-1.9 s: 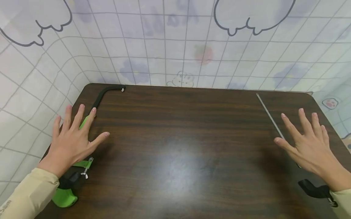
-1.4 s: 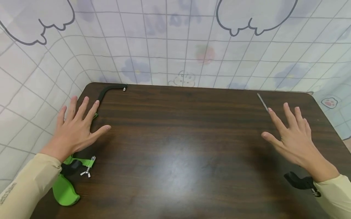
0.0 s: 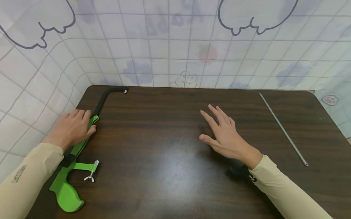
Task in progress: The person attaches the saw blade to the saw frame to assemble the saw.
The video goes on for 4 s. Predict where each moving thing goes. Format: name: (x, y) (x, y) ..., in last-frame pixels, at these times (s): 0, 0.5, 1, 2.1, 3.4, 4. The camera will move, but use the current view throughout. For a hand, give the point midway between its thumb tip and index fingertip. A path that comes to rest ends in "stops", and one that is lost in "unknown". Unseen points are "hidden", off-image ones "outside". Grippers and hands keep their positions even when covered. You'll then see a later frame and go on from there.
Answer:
green and black hacksaw frame: (80, 145) (80, 145) (77, 137) (83, 137) (96, 159) (120, 161)
left hand: (96, 119) (95, 123) (93, 125) (99, 129) (109, 133) (116, 132)
right hand: (199, 122) (176, 127) (158, 127) (118, 153) (116, 169) (126, 173)

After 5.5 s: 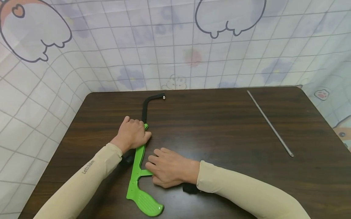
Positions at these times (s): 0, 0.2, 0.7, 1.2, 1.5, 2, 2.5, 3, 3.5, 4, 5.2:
green and black hacksaw frame: (140, 151) (145, 150) (156, 148) (167, 145) (170, 144) (170, 144) (169, 139) stops
left hand: (143, 132) (148, 131) (159, 129) (168, 127) (171, 126) (171, 127) (170, 128) (175, 137) (186, 152) (190, 159) (192, 169)
right hand: (156, 170) (160, 169) (172, 167) (184, 165) (187, 163) (186, 163) (188, 157) (213, 130) (241, 110) (254, 109) (265, 119)

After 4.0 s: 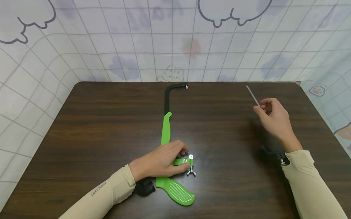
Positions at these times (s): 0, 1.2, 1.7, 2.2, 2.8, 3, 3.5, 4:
thin metal saw blade: (255, 100) (255, 100) (265, 118) (265, 117) (265, 118) (264, 118) (260, 119) (251, 116)
left hand: (187, 157) (189, 167) (189, 167) (189, 167) (189, 166) (188, 165) (185, 161) (185, 161)
right hand: (254, 105) (263, 116) (264, 120) (265, 119) (263, 119) (262, 119) (257, 118) (248, 115)

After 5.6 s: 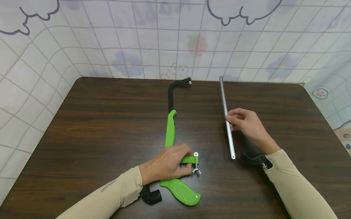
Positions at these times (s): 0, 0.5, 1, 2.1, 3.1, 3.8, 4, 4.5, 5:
thin metal saw blade: (227, 117) (218, 115) (209, 112) (198, 117) (198, 116) (197, 117) (196, 118) stops
right hand: (224, 116) (216, 114) (208, 113) (197, 116) (196, 114) (196, 116) (195, 118) stops

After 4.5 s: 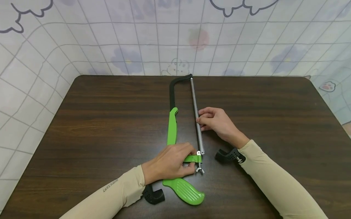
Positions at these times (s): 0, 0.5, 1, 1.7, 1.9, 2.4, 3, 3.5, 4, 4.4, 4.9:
right hand: (197, 116) (195, 117) (195, 117) (195, 119) (195, 118) (195, 117) (194, 117) (197, 117) (199, 125) (201, 136) (203, 153)

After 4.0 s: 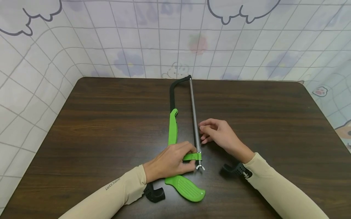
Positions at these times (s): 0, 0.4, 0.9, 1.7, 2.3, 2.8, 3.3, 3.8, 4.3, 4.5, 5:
thin metal saw blade: (195, 115) (195, 115) (195, 114) (196, 112) (197, 110) (195, 109) stops
left hand: (193, 156) (194, 155) (195, 155) (196, 153) (201, 151) stops
right hand: (198, 126) (200, 137) (202, 152) (202, 157) (206, 153) (210, 156) (211, 161) (209, 162) stops

